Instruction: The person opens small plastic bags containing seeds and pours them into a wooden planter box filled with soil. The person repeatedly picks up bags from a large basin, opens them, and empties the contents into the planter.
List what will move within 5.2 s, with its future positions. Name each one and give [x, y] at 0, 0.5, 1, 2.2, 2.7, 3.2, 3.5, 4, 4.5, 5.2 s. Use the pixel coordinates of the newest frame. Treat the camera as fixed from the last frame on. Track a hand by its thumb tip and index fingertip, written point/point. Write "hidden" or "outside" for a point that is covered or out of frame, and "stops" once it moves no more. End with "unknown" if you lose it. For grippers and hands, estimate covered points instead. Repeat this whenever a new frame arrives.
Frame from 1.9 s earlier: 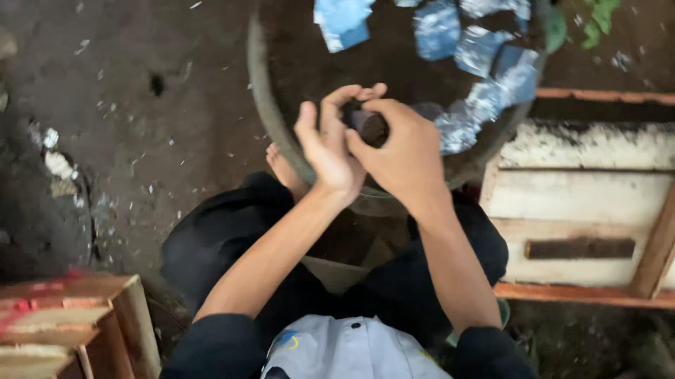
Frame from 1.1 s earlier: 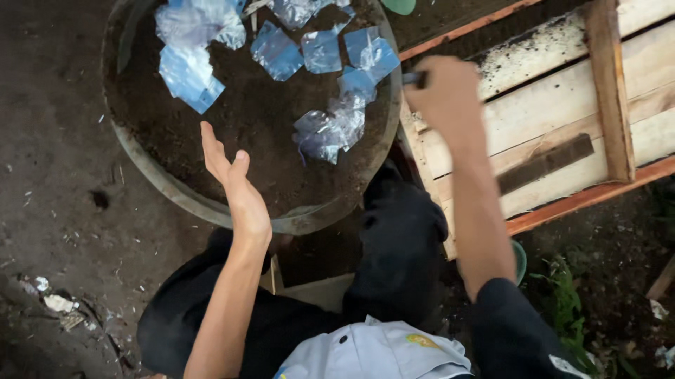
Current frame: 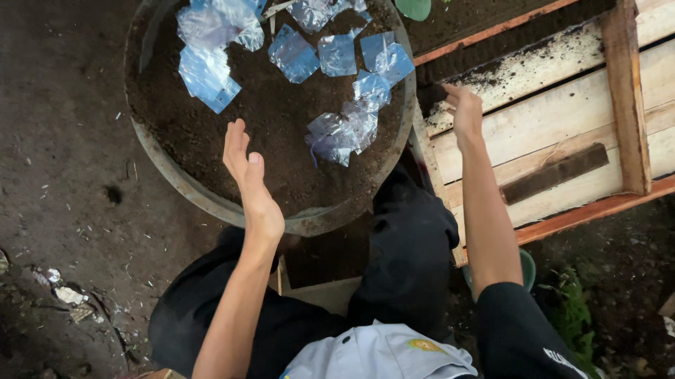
small translucent bluish plastic bag: [394, 63] [394, 63] [394, 63] [394, 63] [396, 64] [421, 65] [423, 66] [408, 75] [303, 116] [272, 104]
left hand: [256, 154]/[239, 121] [255, 157]/[243, 124] [247, 158]/[233, 123] [222, 160]/[186, 116] [252, 138]/[215, 113] [236, 144]/[199, 115] [244, 129]/[205, 104] [218, 105]/[181, 89] [278, 114]/[282, 113] [239, 90]/[253, 93]
right hand: [461, 87]/[445, 85] [454, 90]/[439, 83] [441, 111]/[447, 83] [436, 122]/[438, 90] [402, 70]/[415, 71] [439, 60]/[440, 65] [440, 57]/[445, 58] [421, 58]/[425, 57] [294, 91]/[307, 83] [333, 32]/[334, 23]

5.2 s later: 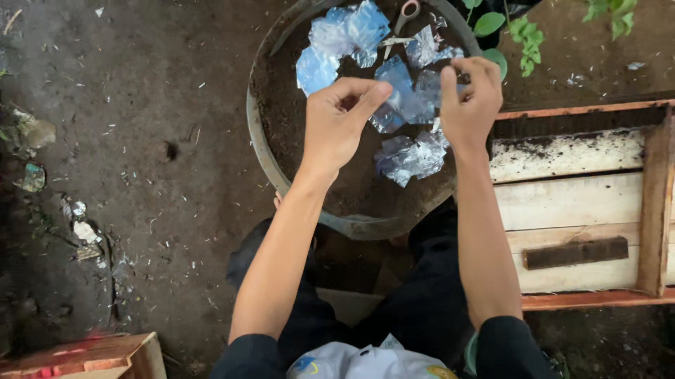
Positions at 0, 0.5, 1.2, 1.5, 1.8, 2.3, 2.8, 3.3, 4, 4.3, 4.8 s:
small translucent bluish plastic bag: [399, 105] [400, 121] [407, 112] [406, 115] [399, 111] [397, 112] [406, 119] [407, 111] [391, 103] stops
left hand: [387, 86]/[388, 93] [412, 106]/[405, 98] [407, 102]/[407, 108] [407, 104]/[406, 113] [404, 104]/[404, 107] [400, 102]/[397, 120] [409, 107]/[409, 117] [407, 106]/[409, 108] [398, 98]/[400, 100] [395, 99]/[397, 99] [401, 103]/[404, 105]
right hand: [449, 67]/[449, 60] [398, 102]/[393, 106] [482, 100]/[433, 87] [477, 100]/[426, 86] [491, 95]/[435, 81] [501, 98]/[443, 80] [490, 99]/[432, 80] [481, 102]/[426, 81] [468, 107]/[427, 83] [456, 112]/[420, 85] [446, 118]/[415, 82]

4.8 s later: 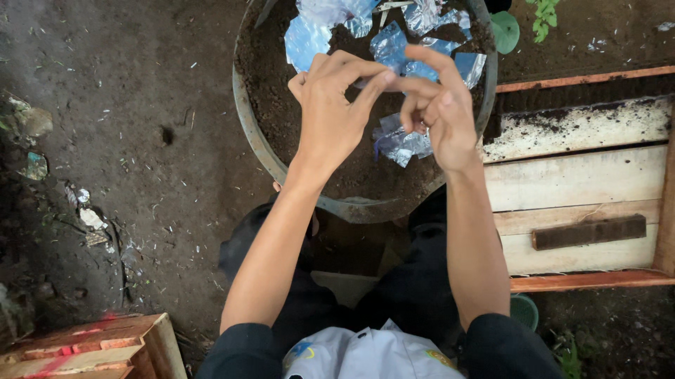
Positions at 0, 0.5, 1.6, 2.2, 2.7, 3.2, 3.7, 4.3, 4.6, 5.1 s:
small translucent bluish plastic bag: [380, 82] [380, 98] [397, 83] [379, 107] [366, 103] [341, 131] [341, 154] [356, 170] stops
left hand: [390, 76]/[395, 79] [389, 80]/[394, 83] [371, 100]/[395, 43] [349, 91]/[368, 84] [401, 101]/[385, 102] [371, 125]/[361, 116] [364, 160]/[348, 142] [375, 176]/[370, 161] [386, 179]/[377, 164] [384, 175]/[378, 159]
right hand: [440, 92]/[407, 53] [434, 88]/[378, 92] [470, 78]/[396, 70] [420, 106]/[381, 94] [356, 125]/[350, 126] [322, 150]/[335, 151] [395, 86]/[391, 137] [396, 91]/[387, 137] [396, 97]/[387, 144] [401, 97]/[391, 144]

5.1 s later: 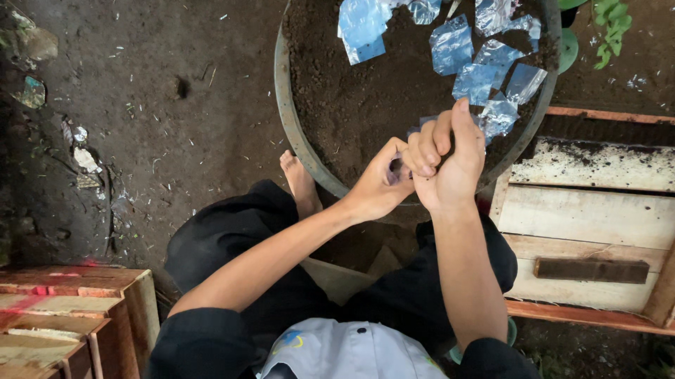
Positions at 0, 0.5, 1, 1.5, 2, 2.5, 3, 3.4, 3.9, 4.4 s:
small translucent bluish plastic bag: [397, 171] [397, 170] [400, 172] [403, 171] [404, 171] [403, 161] stops
left hand: [419, 180]/[418, 162] [424, 183]/[416, 166] [430, 190]/[423, 161] [430, 188]/[419, 159] [433, 187]/[416, 157] [407, 176]/[409, 148] [383, 138]/[407, 141] [376, 131]/[409, 139] [376, 128]/[410, 137] [368, 122]/[405, 136]
right hand: [468, 103]/[443, 151] [469, 108]/[445, 154] [475, 110]/[450, 156] [483, 110]/[451, 158] [479, 109]/[446, 161] [489, 108]/[455, 158] [483, 109]/[449, 161] [474, 106]/[444, 155] [485, 106]/[451, 153] [492, 107]/[475, 157]

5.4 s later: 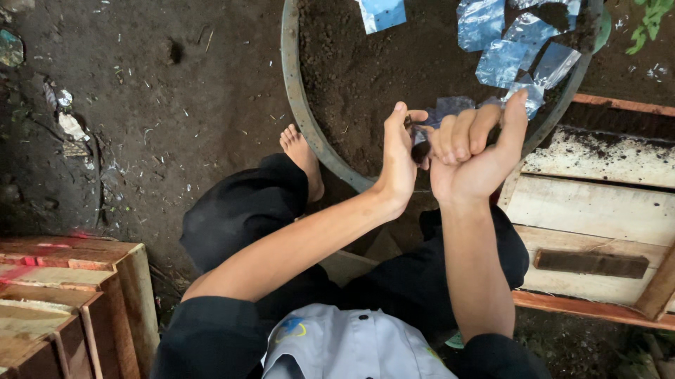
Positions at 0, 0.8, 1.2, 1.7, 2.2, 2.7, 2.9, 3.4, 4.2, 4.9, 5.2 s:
small translucent bluish plastic bag: [420, 144] [425, 139] [423, 138] [416, 129] [411, 123] [431, 124] [431, 127] [428, 127] [381, 113] [364, 92] [377, 94]
left hand: [397, 108]/[425, 116] [401, 109]/[425, 115] [397, 107]/[427, 115] [381, 101]/[416, 105] [379, 94]/[408, 98] [419, 103]/[437, 125] [421, 107]/[438, 129] [418, 108]/[432, 129] [361, 75]/[387, 118] [352, 58]/[374, 104] [362, 64]/[383, 111]
right hand: [526, 97]/[477, 148] [542, 109]/[488, 152] [532, 110]/[479, 152] [446, 129]/[435, 125] [414, 126]/[417, 129] [445, 122]/[447, 118] [437, 116]/[440, 114] [439, 115]/[440, 115] [387, 106]/[386, 80] [415, 41]/[420, 16] [389, 53]/[400, 62]

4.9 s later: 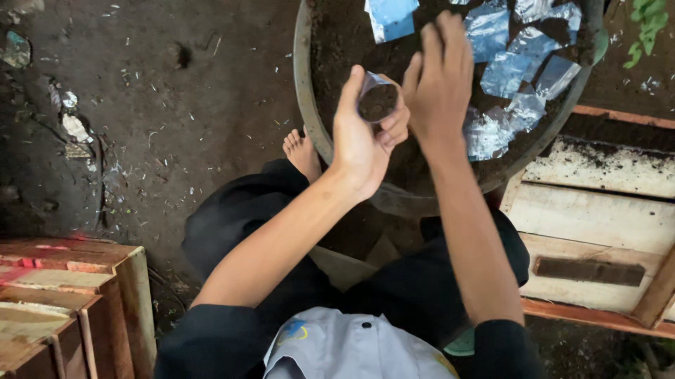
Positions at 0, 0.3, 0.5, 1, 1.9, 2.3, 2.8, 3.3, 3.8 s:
small translucent bluish plastic bag: [378, 100] [389, 102] [387, 105] [414, 131] [417, 124] [432, 131] [492, 133] [592, 161] [563, 150]
left hand: [366, 68]/[387, 112] [374, 74]/[395, 118] [372, 76]/[392, 123] [395, 100]/[397, 148] [386, 105]/[414, 125] [387, 110]/[443, 116] [394, 112]/[438, 122] [420, 105]/[407, 77] [418, 100]/[415, 76]
right hand: [422, 52]/[428, 29] [396, 62]/[407, 71] [396, 54]/[416, 90] [533, 43]/[484, 124] [413, 138]/[423, 110] [419, 141]/[436, 119] [481, 133]/[494, 113] [580, 158]/[591, 157] [565, 144]/[565, 140]

